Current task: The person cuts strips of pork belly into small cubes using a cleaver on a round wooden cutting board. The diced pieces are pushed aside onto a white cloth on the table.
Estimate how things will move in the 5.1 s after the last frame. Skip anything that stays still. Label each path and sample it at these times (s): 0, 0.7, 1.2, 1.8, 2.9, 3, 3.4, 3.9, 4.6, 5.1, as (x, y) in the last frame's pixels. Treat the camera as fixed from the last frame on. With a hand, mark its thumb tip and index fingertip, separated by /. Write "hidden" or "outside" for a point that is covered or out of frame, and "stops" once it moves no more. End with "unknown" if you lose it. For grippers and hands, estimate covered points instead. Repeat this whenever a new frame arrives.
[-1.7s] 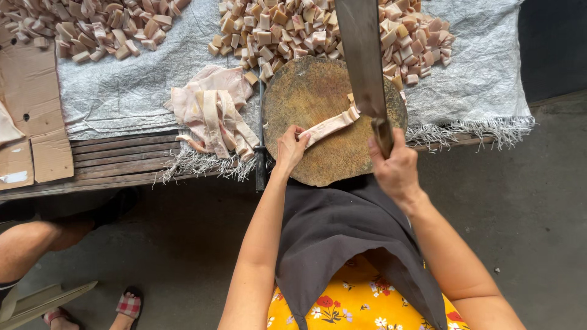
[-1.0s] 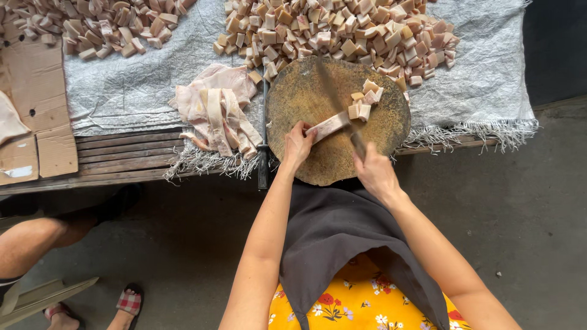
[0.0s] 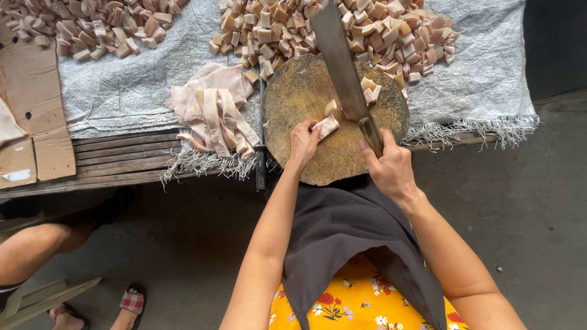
steel cleaver with wooden handle: (344, 78) (336, 76) (333, 115) (316, 137) (362, 108) (355, 105) (339, 111) (343, 85) (328, 118) (360, 69)
small heap of pork cubes: (366, 95) (366, 95) (366, 95) (366, 95) (370, 100) (350, 102) stops
left hand: (319, 128)/(316, 123) (315, 127)/(312, 121) (317, 130)/(314, 124) (215, 141)/(199, 136) (309, 131)/(304, 132) (306, 133)/(301, 133) (304, 136)/(301, 133) (309, 133)/(307, 132) (311, 132)/(309, 131) (320, 126)/(316, 124)
right hand: (364, 145)/(373, 138) (360, 152)/(369, 143) (351, 153)/(356, 158) (343, 176)/(351, 174) (372, 151)/(380, 152) (369, 148)/(379, 144) (354, 153)/(366, 151) (360, 151)/(368, 147) (347, 159)/(360, 149) (367, 143)/(377, 145)

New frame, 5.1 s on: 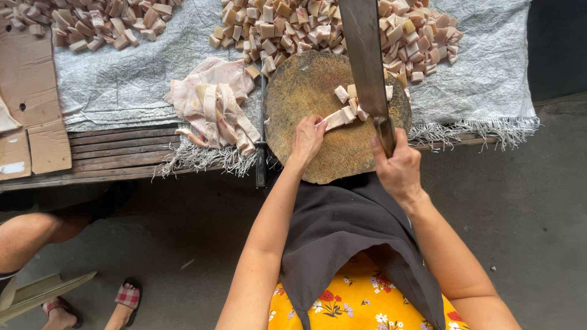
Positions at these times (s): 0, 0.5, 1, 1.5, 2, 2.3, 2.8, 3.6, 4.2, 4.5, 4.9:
steel cleaver with wooden handle: (368, 66) (349, 89) (334, 111) (326, 118) (326, 118) (334, 107) (313, 133) (360, 108) (353, 98) (331, 85) (350, 70)
pale pork belly strip: (335, 120) (320, 126) (316, 130) (320, 130) (326, 127) (319, 128) hidden hidden hidden hidden hidden
pale pork belly strip: hidden hidden hidden hidden hidden hidden hidden (226, 106) (315, 123) (315, 123) (311, 125)
left hand: (324, 123)/(320, 121) (306, 133)/(304, 126) (310, 130)/(306, 126) (315, 126)/(312, 123) (312, 124)/(310, 117) (317, 127)/(314, 121) (228, 135)/(224, 132) (232, 108)/(235, 112) (293, 130)/(290, 127) stops
right hand: (373, 141)/(382, 143) (365, 143)/(373, 141) (353, 153)/(363, 153) (348, 160)/(358, 157) (347, 160)/(359, 161) (354, 151)/(361, 156) (335, 169)/(345, 170) (368, 152)/(378, 157) (367, 145)/(378, 144) (348, 145)/(357, 144) (366, 139)/(374, 136)

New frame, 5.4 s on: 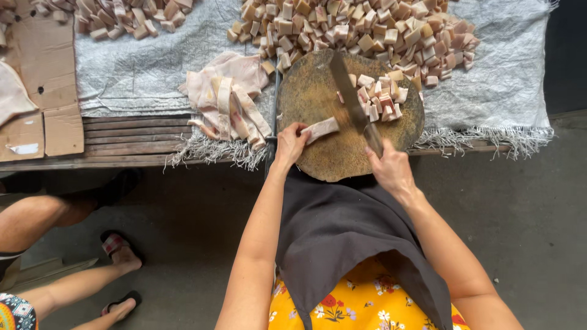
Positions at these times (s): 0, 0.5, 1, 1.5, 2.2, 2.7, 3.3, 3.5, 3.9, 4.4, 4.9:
steel cleaver with wooden handle: (352, 100) (342, 111) (335, 119) (347, 79) (388, 92) (399, 101) (344, 135) (371, 119) (372, 118) (367, 113) (350, 63)
pale pork belly strip: (319, 130) (328, 126) (333, 127) (331, 129) (334, 122) hidden hidden hidden hidden hidden hidden
pale pork belly strip: (252, 111) (252, 111) (252, 111) (252, 111) (252, 111) (252, 111) (251, 107) (259, 103) (251, 104) (334, 119) (319, 125)
small heap of pork cubes: (379, 96) (379, 96) (379, 96) (379, 96) (362, 100) (370, 101) (370, 101) (384, 99) (387, 100) (376, 97) (376, 97)
left hand: (309, 131)/(305, 126) (319, 129)/(317, 124) (324, 128)/(321, 124) (317, 126)/(315, 118) (334, 124)/(330, 111) (261, 120)/(256, 114) (269, 121)/(251, 113) (269, 122)/(255, 115) (260, 113)/(254, 113) (318, 124)/(312, 120) (296, 132)/(292, 129)
right hand: (368, 148)/(378, 147) (360, 155)/(372, 154) (353, 160)/(366, 156) (361, 155)/(369, 147) (390, 147)/(392, 155) (400, 141)/(397, 148) (365, 175)/(375, 167) (386, 165)/(398, 164) (387, 163)/(398, 166) (384, 157)/(393, 156) (365, 141)/(374, 136)

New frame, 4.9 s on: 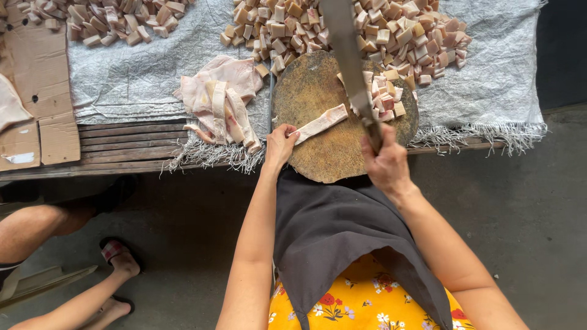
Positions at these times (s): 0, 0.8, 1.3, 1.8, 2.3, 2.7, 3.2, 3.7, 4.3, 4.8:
steel cleaver with wooden handle: (349, 62) (341, 109) (333, 113) (362, 67) (352, 77) (335, 111) (325, 123) (407, 85) (428, 64) (454, 11)
small heap of pork cubes: (381, 94) (381, 94) (381, 94) (381, 94) (381, 94) (381, 94) (381, 94) (372, 96) (431, 33) hidden
left hand: (298, 132)/(293, 129) (303, 132)/(300, 128) (308, 133)/(305, 130) (316, 130)/(313, 127) (319, 129)/(317, 123) (319, 127)/(317, 123) (315, 129)/(312, 123) (354, 135)/(328, 107) (392, 80)/(370, 39) (376, 16)/outside
right hand: (366, 139)/(375, 134) (358, 152)/(365, 153) (351, 154)/(363, 149) (368, 142)/(374, 140) (370, 144)/(378, 137) (355, 157)/(367, 159) (344, 160)/(356, 155) (407, 143)/(415, 143) (409, 117)/(417, 117) (435, 78)/(440, 79)

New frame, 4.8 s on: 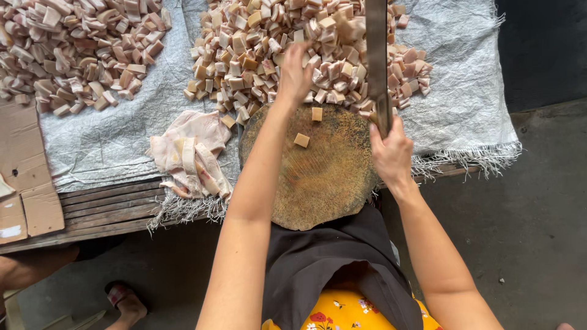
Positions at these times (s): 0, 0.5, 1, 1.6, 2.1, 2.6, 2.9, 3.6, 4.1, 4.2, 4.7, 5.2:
steel cleaver with wooden handle: (378, 60) (372, 126) (408, 87) (419, 93) (331, 127) (320, 157) (318, 158) (330, 156) (305, 138) (304, 159) (296, 145) (298, 132)
pale pork belly strip: hidden hidden hidden hidden hidden (200, 166) (205, 167) (298, 167) (293, 173) (291, 174) (287, 175) (285, 177)
left hand: (311, 63)/(306, 40) (303, 108)/(314, 84) (331, 108)/(348, 94) (283, 139)/(272, 125) (208, 175)/(204, 170) (220, 182)/(197, 175) (227, 181)/(211, 179) (279, 175)/(276, 169) (266, 184)/(265, 181) stops
right hand: (372, 126)/(379, 124) (380, 178)/(389, 173) (387, 125)/(397, 124) (401, 136)/(413, 132) (349, 192)/(356, 181) (337, 205)/(349, 198) (334, 206)/(345, 199) (341, 205)/(350, 196) (328, 205)/(335, 191) (324, 202)/(335, 189) (317, 208)/(327, 194) (317, 205)/(326, 197)

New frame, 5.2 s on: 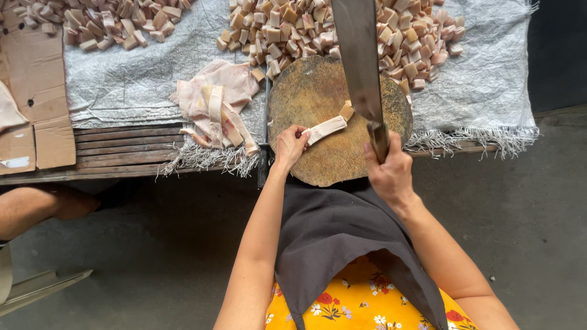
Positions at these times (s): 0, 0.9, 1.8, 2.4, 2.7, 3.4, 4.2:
steel cleaver with wooden handle: (363, 69) (338, 111) (340, 72) (340, 90) (314, 137) (368, 110) (364, 106)
pale pork belly strip: (241, 129) (241, 129) (241, 129) (241, 129) (241, 129) (231, 118) (328, 131)
left hand: (308, 132)/(306, 131) (315, 128)/(312, 129) (312, 125)/(308, 116) (300, 132)/(294, 120) (230, 138)/(229, 136) (235, 123)/(237, 124) (300, 144)/(296, 139)
right hand: (367, 144)/(376, 140) (355, 155)/(363, 154) (356, 150)/(363, 145) (359, 152)/(367, 148) (340, 177)/(349, 172) (378, 158)/(389, 155) (376, 151)/(385, 152)

